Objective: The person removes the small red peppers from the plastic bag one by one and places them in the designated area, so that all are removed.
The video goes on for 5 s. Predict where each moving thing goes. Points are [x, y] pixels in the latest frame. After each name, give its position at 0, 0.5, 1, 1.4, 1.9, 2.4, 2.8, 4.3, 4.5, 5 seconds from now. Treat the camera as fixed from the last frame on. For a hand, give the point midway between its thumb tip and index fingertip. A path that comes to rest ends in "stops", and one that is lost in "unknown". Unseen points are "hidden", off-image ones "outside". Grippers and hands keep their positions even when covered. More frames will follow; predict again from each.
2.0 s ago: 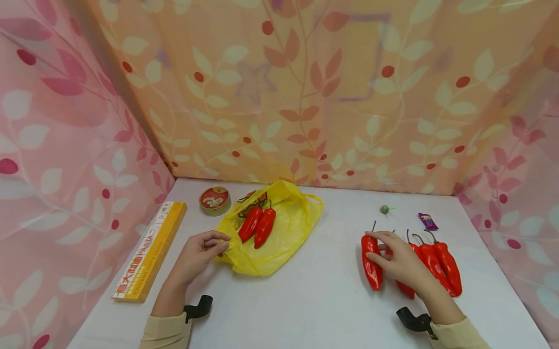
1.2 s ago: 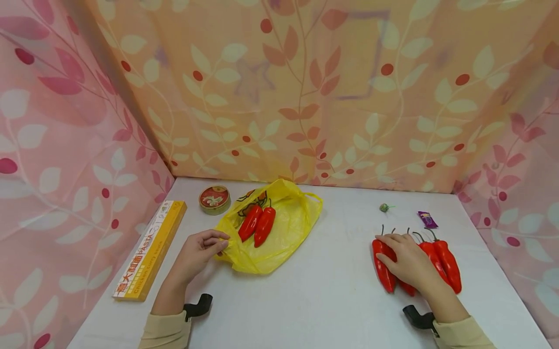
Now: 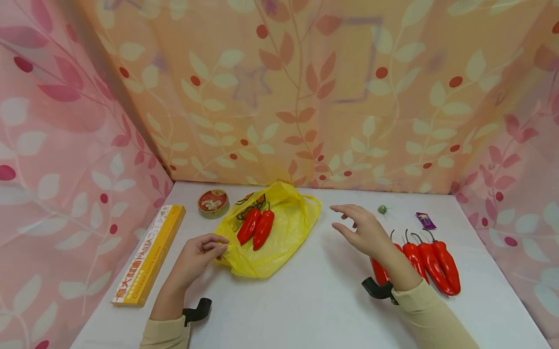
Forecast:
red pepper: [263, 229] [263, 229] [263, 229] [263, 229] [262, 231] [266, 226] [284, 227] [350, 240] [360, 251] [368, 260]
right hand: [332, 218] [303, 214] [275, 206] [262, 209] [257, 216] [263, 210] [276, 207] [346, 220] [355, 231] [359, 242]

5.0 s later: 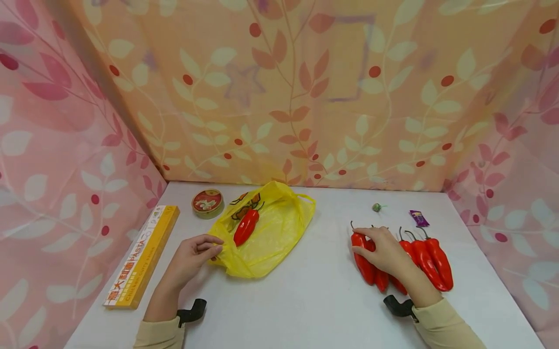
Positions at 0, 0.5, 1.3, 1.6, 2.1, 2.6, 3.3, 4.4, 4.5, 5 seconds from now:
red pepper: [245, 227] [245, 227] [245, 227] [245, 227] [245, 227] [245, 227] [245, 228] [263, 225] [266, 222] [285, 225]
right hand: [354, 240] [356, 242] [347, 227] [328, 216] [295, 210] [265, 207] [246, 210] [257, 209] [262, 208] [284, 212]

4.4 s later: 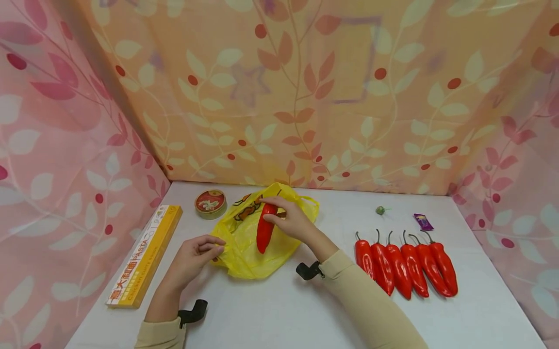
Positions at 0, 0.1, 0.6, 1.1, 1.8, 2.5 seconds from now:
red pepper: [266, 227] [269, 224] [288, 227] [320, 255] [350, 264] [347, 265]
right hand: [260, 210] [265, 209] [288, 214] [310, 238] [337, 247] [342, 250]

